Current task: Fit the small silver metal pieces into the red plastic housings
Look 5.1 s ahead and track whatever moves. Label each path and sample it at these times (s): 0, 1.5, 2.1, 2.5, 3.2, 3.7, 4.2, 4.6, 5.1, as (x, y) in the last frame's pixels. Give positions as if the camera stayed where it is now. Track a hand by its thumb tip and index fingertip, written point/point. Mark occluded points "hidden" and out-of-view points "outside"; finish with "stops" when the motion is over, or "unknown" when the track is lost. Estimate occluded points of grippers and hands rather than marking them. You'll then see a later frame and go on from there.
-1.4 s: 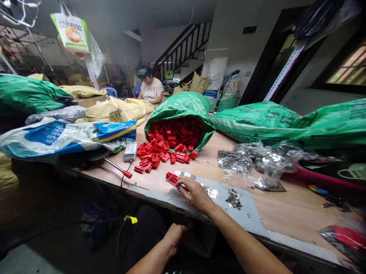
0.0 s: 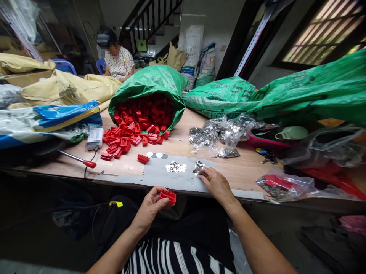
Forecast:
red plastic housing: (168, 197) (168, 198) (169, 199) (168, 198) (167, 191) (169, 190) (169, 191) (171, 197) (174, 202)
small yellow-handled screwdriver: (205, 176) (206, 174) (206, 175) (205, 175) (206, 180) (184, 189) (187, 183) (186, 189) (186, 194)
left hand: (169, 197)/(167, 192) (170, 199)/(168, 195) (170, 199)/(169, 195) (170, 198)/(168, 195) (170, 196)/(167, 188) (174, 195)/(171, 185) (172, 196)/(170, 186) (173, 199)/(175, 189) (177, 206)/(179, 194)
right hand: (201, 175)/(200, 175) (206, 176)/(202, 172) (202, 176)/(199, 173) (204, 175)/(200, 174) (198, 177)/(198, 177) (180, 189)/(176, 190) (182, 187)/(179, 185) (176, 192)/(181, 191) (179, 198)/(182, 196)

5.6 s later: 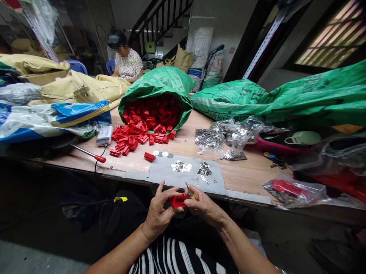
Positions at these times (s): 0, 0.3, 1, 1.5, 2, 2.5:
red plastic housing: (178, 201) (171, 191) (168, 189) (170, 190) (164, 181) (167, 182)
small yellow-handled screwdriver: (190, 193) (186, 178) (180, 156) (181, 156) (185, 162) (183, 184)
left hand: (182, 207)/(182, 195) (173, 195)/(170, 186) (170, 192)/(167, 184) (173, 194)/(169, 185) (165, 182)/(162, 170) (168, 181)/(167, 169)
right hand: (186, 201)/(188, 196) (183, 186)/(182, 183) (179, 160)/(180, 161) (179, 160)/(180, 160) (182, 166)/(179, 165) (176, 187)/(174, 187)

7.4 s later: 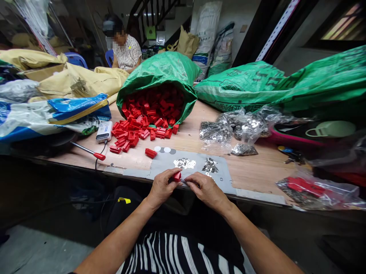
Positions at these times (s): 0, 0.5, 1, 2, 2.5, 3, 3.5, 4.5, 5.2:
red plastic housing: (177, 177) (177, 176) (173, 179) (176, 188) (174, 189) (173, 190) hidden hidden hidden
red plastic housing: (150, 153) (150, 153) (150, 153) (150, 153) (150, 153) (150, 153) (150, 153) (173, 191) (174, 191)
small yellow-handled screwdriver: (186, 183) (188, 183) (190, 182) (186, 187) (184, 187) hidden hidden (199, 195) (222, 178)
left hand: (181, 182)/(182, 169) (181, 182)/(182, 171) (181, 184)/(176, 175) (172, 179)/(177, 183) (170, 179)/(176, 184) (170, 182)/(175, 185) (169, 187)/(171, 188) (171, 188)/(172, 185) (176, 194)/(173, 186)
right hand: (189, 182)/(184, 182) (187, 182)/(183, 183) (192, 184)/(188, 182) (185, 192)/(178, 183) (184, 193)/(176, 182) (182, 183)/(176, 187) (161, 167)/(156, 162) (190, 194)/(187, 191) (220, 178)/(218, 179)

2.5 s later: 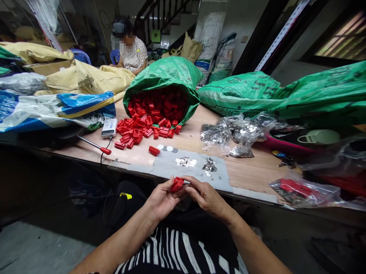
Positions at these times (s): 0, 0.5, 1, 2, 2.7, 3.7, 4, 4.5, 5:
red plastic housing: (154, 151) (154, 151) (154, 151) (174, 187) (176, 187) (177, 187) (178, 188) (181, 194) (182, 195)
small yellow-handled screwdriver: (187, 183) hidden hidden (201, 190) (221, 177) (192, 187) (196, 185) (194, 187) (191, 186)
left hand: (173, 176)/(179, 179) (173, 178)/(178, 181) (170, 184)/(172, 185) (175, 183)/(175, 181) (180, 189)/(176, 182) (180, 193)/(178, 180) (181, 194)/(180, 182) (183, 197)/(186, 187) (184, 200)/(184, 188)
right hand: (187, 188)/(179, 178) (185, 179)/(179, 183) (164, 164)/(160, 159) (192, 189)/(189, 186) (220, 177)/(218, 177) (188, 188)/(183, 187) (187, 186)/(188, 186) (185, 190)/(190, 188) (187, 193)/(189, 190)

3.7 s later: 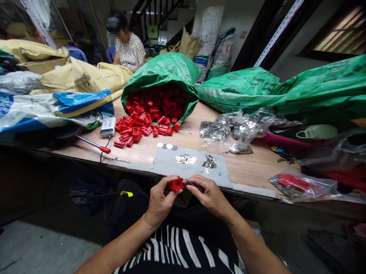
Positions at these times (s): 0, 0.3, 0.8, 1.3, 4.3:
red plastic housing: (177, 184) (178, 186) (182, 191) (182, 192) (175, 175)
small yellow-handled screwdriver: (192, 183) (196, 182) (194, 183) (191, 183) (196, 175)
left hand: (180, 190)/(178, 178) (182, 191)/(180, 179) (184, 194)/(186, 184) (185, 197)/(185, 185) (178, 174)/(174, 163)
right hand: (189, 185)/(184, 184) (187, 183)/(189, 183) (185, 187)/(190, 185) (188, 190)/(190, 186) (189, 179)/(189, 177)

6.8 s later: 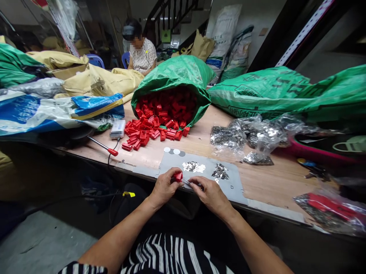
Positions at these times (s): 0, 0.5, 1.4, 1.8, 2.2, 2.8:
red plastic housing: (178, 177) (179, 177) (176, 178) (183, 189) (183, 191) hidden
small yellow-handled screwdriver: (189, 183) (187, 184) (194, 182) (194, 189) hidden hidden
left hand: (183, 183)/(183, 172) (183, 183)/(185, 171) (182, 184)/(180, 174) (180, 180)/(179, 185) (180, 182)/(184, 186) (180, 201)/(179, 196)
right hand: (193, 183)/(188, 182) (190, 183)/(185, 183) (194, 184)/(189, 182) (192, 195)/(185, 180) (194, 195)/(186, 187) (202, 190)/(197, 186)

